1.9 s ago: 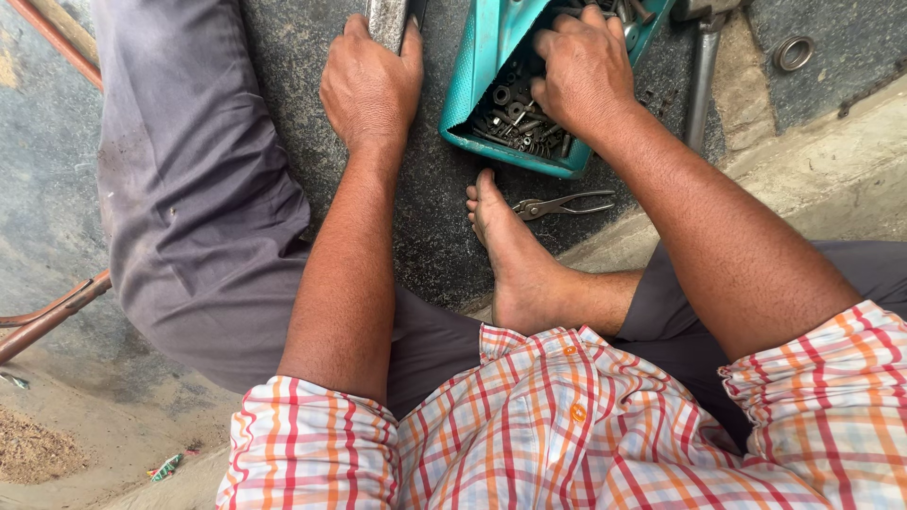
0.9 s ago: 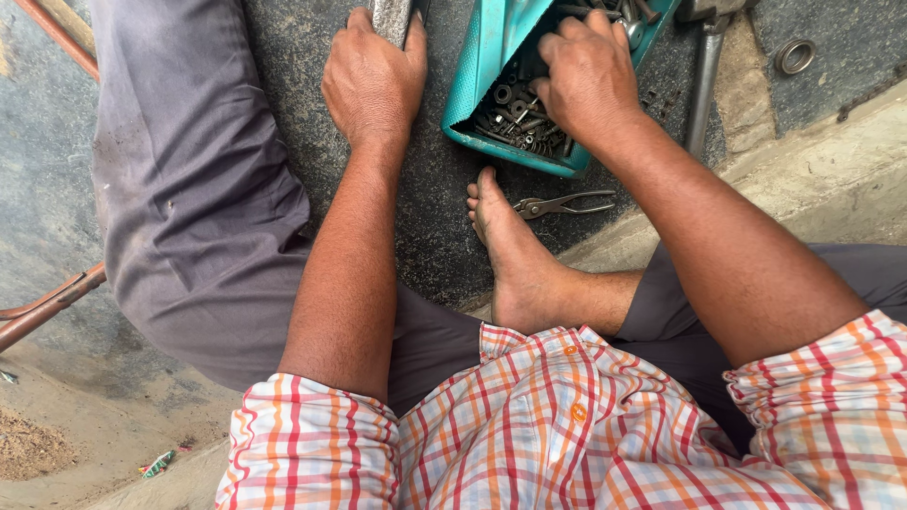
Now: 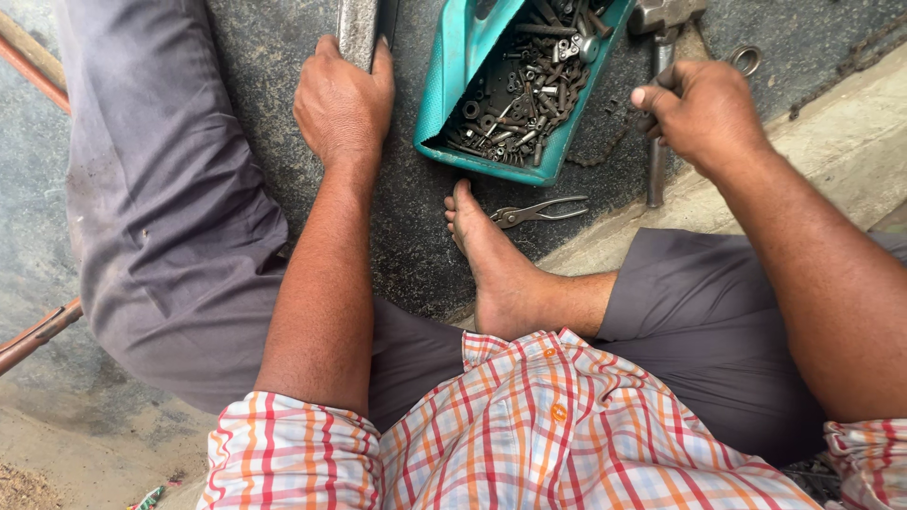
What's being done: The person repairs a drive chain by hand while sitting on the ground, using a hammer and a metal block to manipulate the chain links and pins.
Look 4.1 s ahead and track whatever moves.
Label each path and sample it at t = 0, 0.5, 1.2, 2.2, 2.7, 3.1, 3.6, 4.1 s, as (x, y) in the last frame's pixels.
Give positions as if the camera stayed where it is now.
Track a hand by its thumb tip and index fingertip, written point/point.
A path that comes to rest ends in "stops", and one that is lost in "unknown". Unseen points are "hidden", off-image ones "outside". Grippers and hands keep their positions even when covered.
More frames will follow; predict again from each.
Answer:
silver pen with purple end: hidden hidden hidden hidden hidden (478, 120) (531, 73) (554, 78)
small dark chain link: (648, 119) (630, 125) (604, 168) hidden hidden hidden hidden hidden
left hand: (380, 46)/(336, 56) (384, 41)/(335, 48) (384, 40)/(339, 52) (393, 44)/(337, 43) (388, 41)/(326, 38) stops
right hand: (640, 94)/(650, 101) (633, 108)/(633, 118) (599, 186)/(605, 161) (477, 151)/(456, 142) (512, 162)/(507, 152) (547, 144)/(525, 122) (579, 133)/(549, 113) (503, 151)/(491, 146)

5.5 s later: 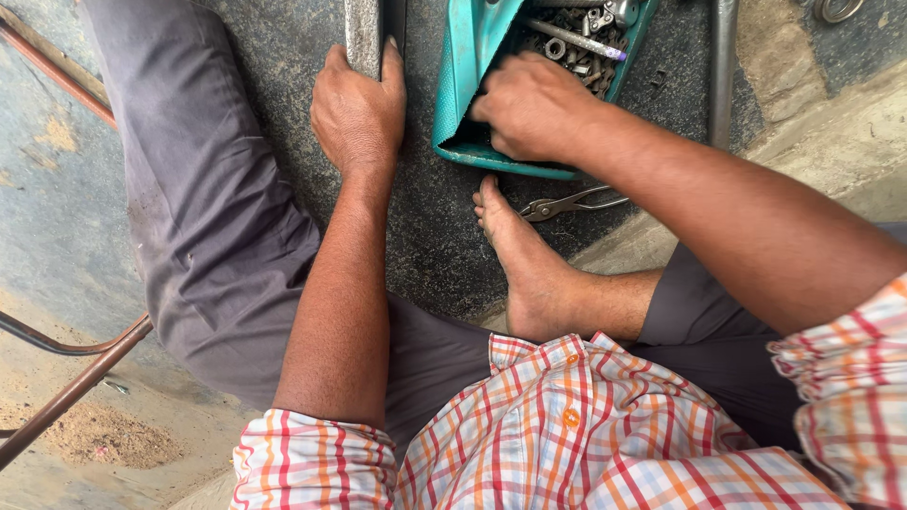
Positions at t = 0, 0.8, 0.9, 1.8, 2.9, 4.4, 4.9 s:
right hand: (507, 131)/(491, 119) (695, 52)/(704, 45) (685, 61)/(691, 54) (495, 116)/(490, 102) (573, 130)/(553, 106) (523, 116)/(513, 116) (528, 141)/(495, 137)

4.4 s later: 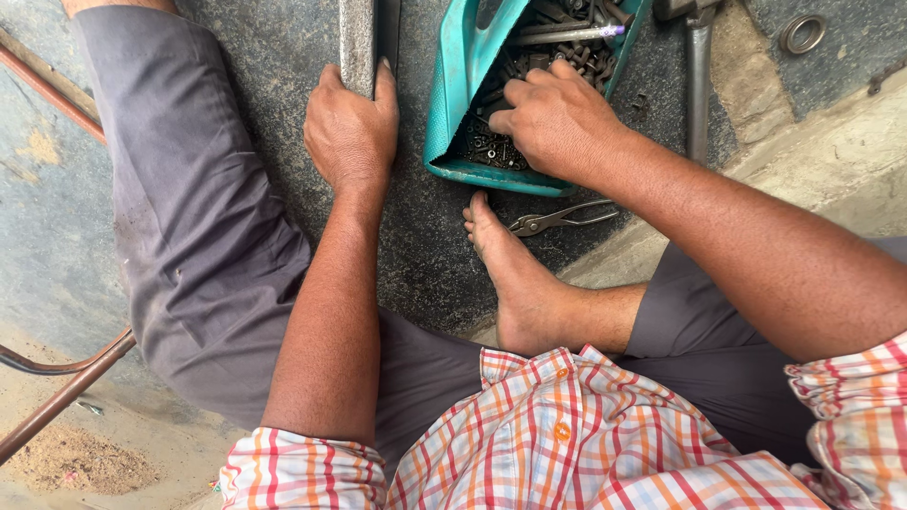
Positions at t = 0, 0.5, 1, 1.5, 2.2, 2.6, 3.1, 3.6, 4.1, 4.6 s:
small chain link with pins: hidden hidden hidden hidden hidden hidden hidden (621, 115) (703, 54) (672, 82)
left hand: (381, 66)/(328, 74) (381, 65)/(332, 73) (385, 62)/(334, 73) (386, 65)/(349, 84) (384, 62)/(347, 80) (385, 61)/(346, 76) (385, 60)/(337, 68) (389, 59)/(347, 73) stops
right hand: (518, 131)/(508, 130) (522, 154)/(491, 150) (569, 142)/(552, 135) (578, 101)/(577, 81) (585, 106)/(574, 101) (574, 101)/(581, 93) (560, 117)/(554, 106) (641, 113)/(635, 86) (704, 63)/(698, 32) (681, 73)/(661, 77)

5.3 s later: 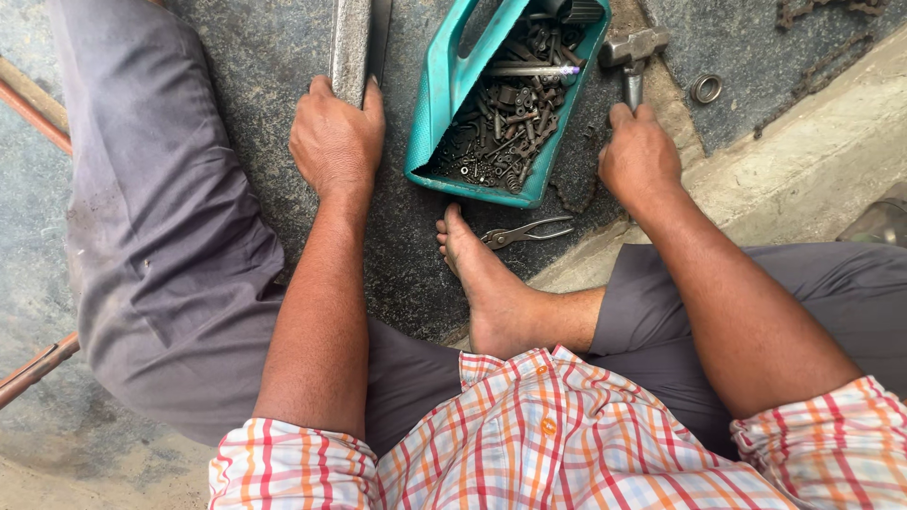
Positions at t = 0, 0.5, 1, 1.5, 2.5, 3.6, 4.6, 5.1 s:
silver pen with purple end: (533, 71) (524, 82) (503, 165) (498, 149) (500, 185) stops
right hand: (613, 150)/(622, 124) (564, 88)/(568, 88) (533, 185)/(542, 168) (534, 173)/(539, 158) (513, 181)/(501, 141) (539, 162)/(541, 148) (483, 149)/(490, 108) (486, 125)/(506, 80)

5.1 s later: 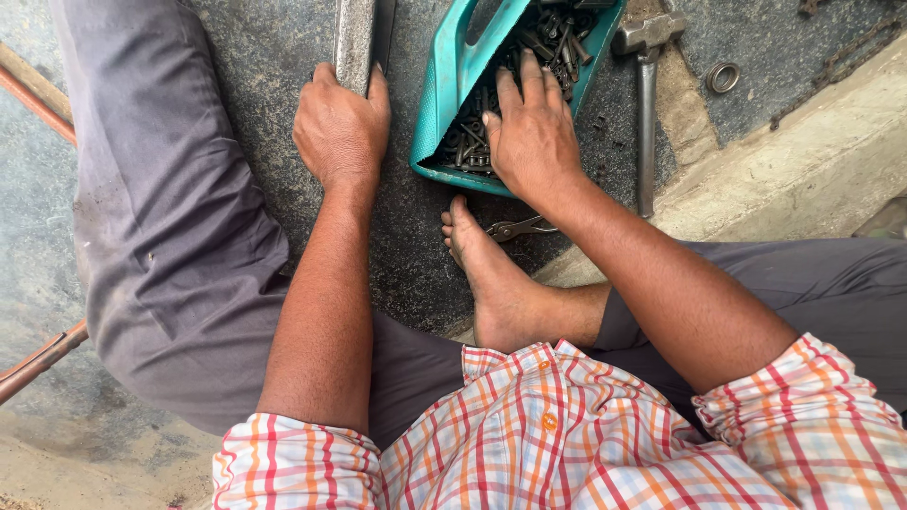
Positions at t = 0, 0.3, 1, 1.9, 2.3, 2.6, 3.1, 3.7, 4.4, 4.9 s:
shiny metal nut: hidden hidden hidden hidden hidden hidden hidden hidden (523, 134) (590, 69)
right hand: (488, 117)/(507, 72) (462, 165)/(493, 129) (482, 176)/(480, 152) (545, 79)/(548, 80) (645, 75)/(645, 66) (616, 99)/(621, 89) (591, 92)/(602, 92) (546, 108)/(549, 108) (530, 129)/(529, 112) (594, 78)/(595, 64)

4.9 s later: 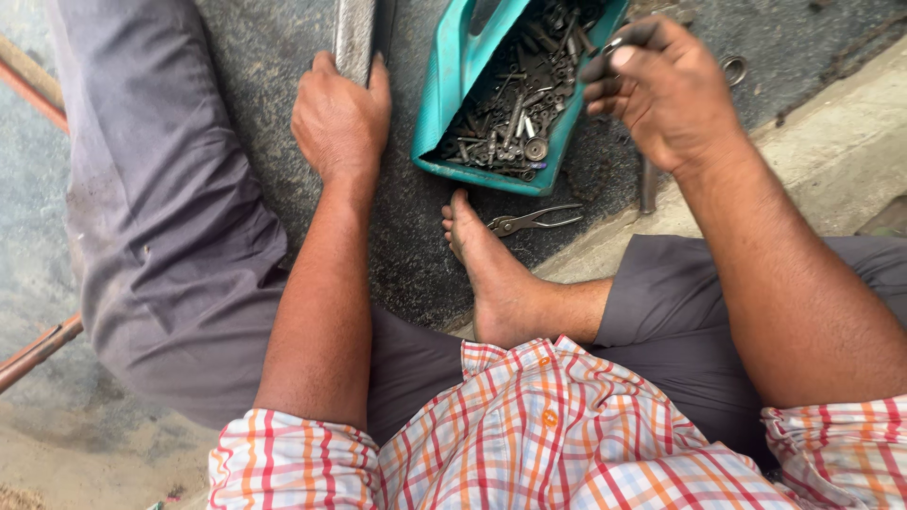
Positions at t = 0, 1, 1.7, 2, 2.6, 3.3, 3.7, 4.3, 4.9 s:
shiny metal nut: (612, 50) outside stops
short steel punch rod: hidden hidden hidden hidden (544, 78) (519, 79) (538, 89) (473, 139) (473, 139)
grey-handled screwdriver: hidden hidden (589, 11) (572, 38) (572, 38) (572, 38) (572, 38) (534, 46) (513, 135)
left hand: (376, 62)/(335, 71) (381, 56)/(330, 62) (388, 51)/(343, 54) (388, 52)/(346, 65) (386, 57)/(342, 64) (385, 56)/(341, 66) (384, 53)/(343, 68) (385, 51)/(341, 61) (383, 46)/(341, 58)
right hand: (616, 59)/(618, 43) outside (565, 87)/(563, 18) (579, 96)/(570, 70) (546, 102)/(554, 88) (540, 92)/(548, 82) (544, 101)/(532, 98) (575, 50)/(574, 50) (558, 175)/(530, 153)

